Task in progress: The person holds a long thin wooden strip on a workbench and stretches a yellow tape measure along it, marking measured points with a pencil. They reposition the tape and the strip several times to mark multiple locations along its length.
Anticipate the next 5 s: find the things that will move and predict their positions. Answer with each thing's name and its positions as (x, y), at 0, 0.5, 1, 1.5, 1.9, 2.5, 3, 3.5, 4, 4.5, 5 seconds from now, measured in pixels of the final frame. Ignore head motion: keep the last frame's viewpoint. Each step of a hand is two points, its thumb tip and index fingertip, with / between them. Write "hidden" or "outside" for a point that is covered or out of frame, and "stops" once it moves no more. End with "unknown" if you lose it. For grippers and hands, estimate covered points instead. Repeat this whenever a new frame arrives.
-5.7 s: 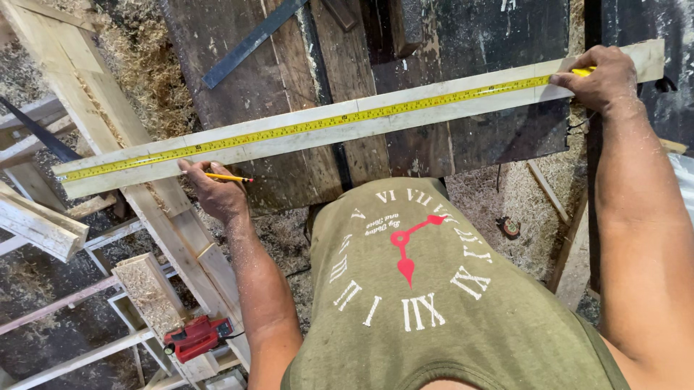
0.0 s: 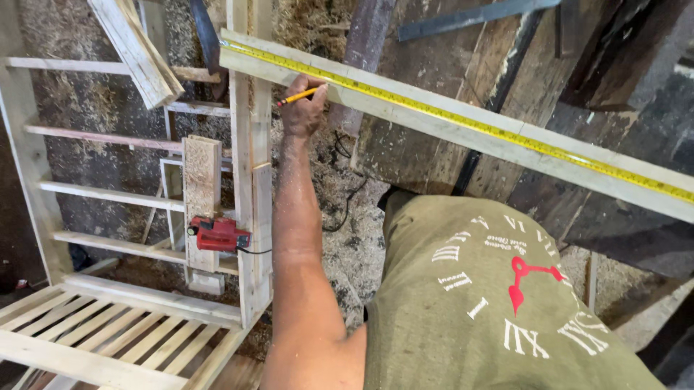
yellow pencil: (299, 95) (324, 96) (404, 188) (461, 214) (487, 226) (552, 231) (562, 230) (564, 235) (616, 268) (625, 265) (637, 260)
yellow tape measure: hidden hidden hidden hidden (560, 185) (602, 196) (599, 192) (600, 193) (598, 193) (577, 182) (569, 178)
left hand: (326, 82)/(324, 79) (322, 81)/(322, 81) (412, 161)/(410, 151) (475, 193)/(466, 175) (503, 205)/(485, 189) (569, 208)/(556, 193) (579, 210)/(566, 195) (583, 214)/(565, 198) (638, 247)/(623, 226) (641, 247)/(644, 230) (647, 245)/(666, 230)

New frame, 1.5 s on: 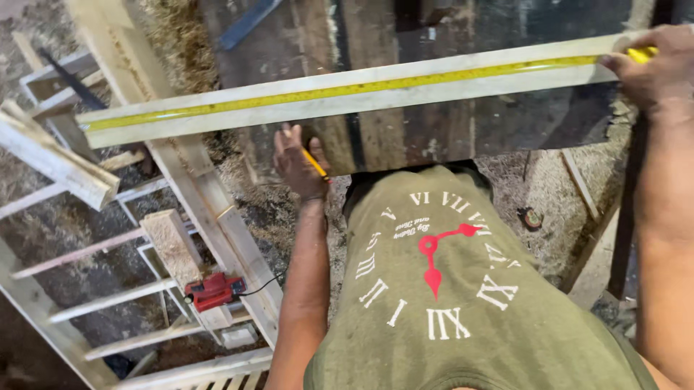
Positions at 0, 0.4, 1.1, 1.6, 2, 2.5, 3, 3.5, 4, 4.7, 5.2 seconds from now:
yellow pencil: (313, 164) (337, 162) (401, 137) (407, 132) (408, 136) (468, 143) (474, 136) (483, 125) stops
yellow tape measure: hidden (400, 89) (437, 80) (438, 78) (439, 78) (438, 79) (419, 78) (411, 78) stops
left hand: (315, 137)/(295, 125) (339, 136)/(312, 129) (404, 107)/(377, 100) (413, 104)/(385, 97) (414, 107)/(383, 101) (477, 112)/(447, 99) (482, 111)/(468, 94) (487, 106)/(488, 82) (494, 110)/(497, 85) (501, 110)/(500, 87) (500, 94)/(493, 77)

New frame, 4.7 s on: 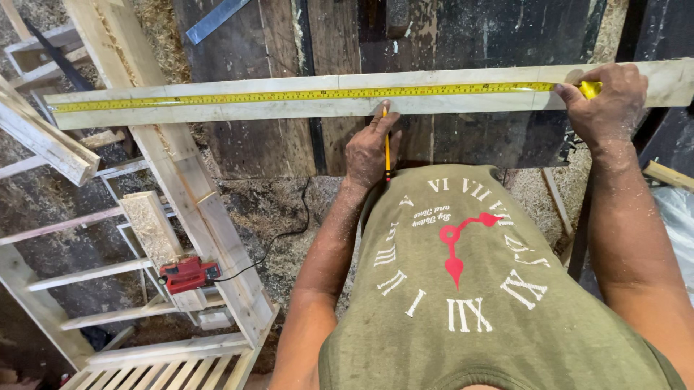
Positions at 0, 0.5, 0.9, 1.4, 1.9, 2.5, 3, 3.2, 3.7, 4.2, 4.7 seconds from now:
yellow pencil: (387, 146) (379, 147) (362, 144) (376, 132) (374, 132) (372, 137) (372, 138) (370, 133) (365, 127) (362, 126) (345, 131)
left hand: (398, 135)/(394, 114) (388, 122)/(386, 105) (376, 117)/(378, 106) (388, 115)/(386, 108) (390, 114)/(387, 107) (389, 116)/(387, 110) (390, 118)/(387, 112) (386, 115)/(382, 108) (378, 112)/(373, 104) (372, 113)/(366, 104) (356, 119)/(350, 108)
right hand: (559, 94)/(587, 85) (559, 94)/(584, 86) (557, 97)/(583, 88) (557, 96)/(583, 88) (556, 95)/(584, 86) (555, 96)/(586, 87) (557, 95)/(586, 88) (555, 93)/(575, 86) (537, 69)/(539, 79) (535, 72)/(532, 81) (520, 75)/(519, 85)

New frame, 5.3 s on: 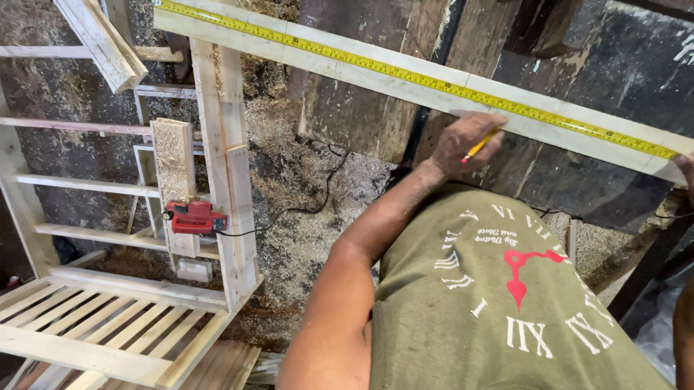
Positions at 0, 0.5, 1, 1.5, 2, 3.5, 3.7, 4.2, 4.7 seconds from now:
yellow pencil: (479, 145) (390, 130) (391, 117) (388, 122) (384, 126) (369, 121) (371, 123) (374, 126) (379, 130)
yellow tape measure: (447, 88) (440, 87) (438, 80) (445, 87) (439, 89) (432, 87) (432, 89) (436, 95) (439, 97)
left hand: (498, 136)/(502, 120) (401, 111)/(399, 102) (398, 101)/(396, 90) (400, 105)/(396, 95) (396, 110)/(394, 99) (385, 109)/(381, 95) (387, 109)/(384, 97) (390, 114)/(390, 103) (395, 116)/(394, 106)
right hand: (671, 149)/(659, 159) (667, 141)/(654, 153) (663, 145)/(650, 158) (659, 148)/(649, 161) (656, 151)/(648, 162) (646, 142)/(647, 152) (649, 143)/(653, 152) (658, 159)/outside (668, 167)/outside

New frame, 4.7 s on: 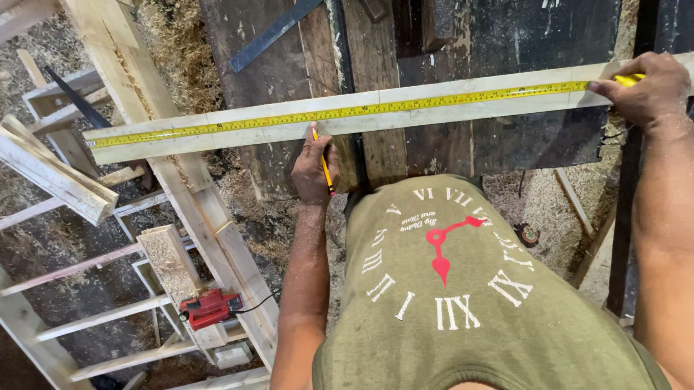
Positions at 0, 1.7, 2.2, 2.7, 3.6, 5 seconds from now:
yellow pencil: (323, 163) (195, 161) (190, 154) (305, 154) (340, 145) (458, 136)
yellow tape measure: (369, 109) hidden hidden (375, 107) (405, 106) (438, 101)
left hand: (332, 145)/(327, 138) (206, 140)/(162, 137) (178, 135)/(162, 129) (304, 130)/(293, 125) (345, 123)/(335, 117) (460, 106)/(465, 102)

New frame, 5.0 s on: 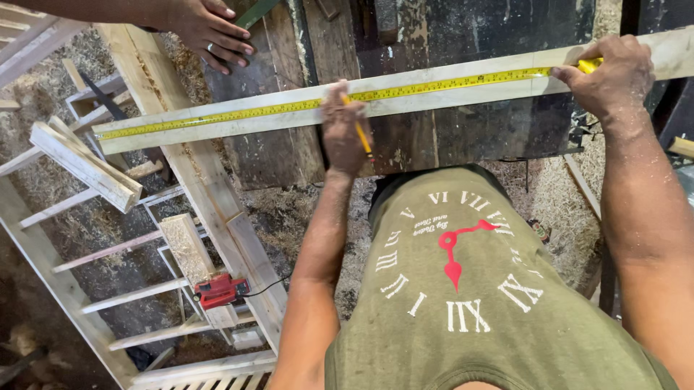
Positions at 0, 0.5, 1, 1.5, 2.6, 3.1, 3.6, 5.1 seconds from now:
yellow pencil: (360, 132) (374, 137) (503, 129) (450, 160) (371, 146) (492, 144) (386, 146) (356, 177)
yellow tape measure: (352, 97) (350, 105) (358, 106) (393, 98) (330, 107) (361, 107) (338, 95) (344, 96)
left hand: (360, 103)/(361, 98) (380, 120)/(377, 110) (514, 122)/(517, 109) (463, 142)/(452, 130) (386, 130)/(368, 116) (511, 124)/(522, 109) (394, 124)/(388, 117) (362, 159)/(353, 151)
right hand: (546, 73)/(581, 62) (552, 74)/(581, 67) (563, 72)/(599, 61) (600, 66)/(634, 55) (536, 77)/(570, 67) (534, 86)/(553, 77) (546, 67)/(570, 61) (552, 78)/(571, 73)

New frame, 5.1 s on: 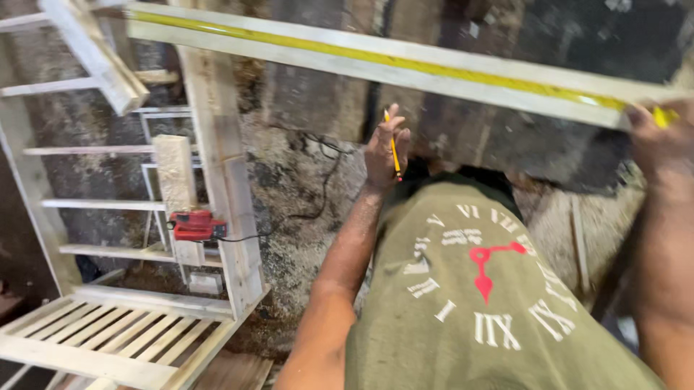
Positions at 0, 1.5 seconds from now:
yellow pencil: (393, 148) (380, 117)
yellow tape measure: (401, 64) (366, 58)
left hand: (407, 131)/(399, 120) (394, 101)/(392, 86)
right hand: (629, 114)/(650, 114) (596, 104)/(624, 99)

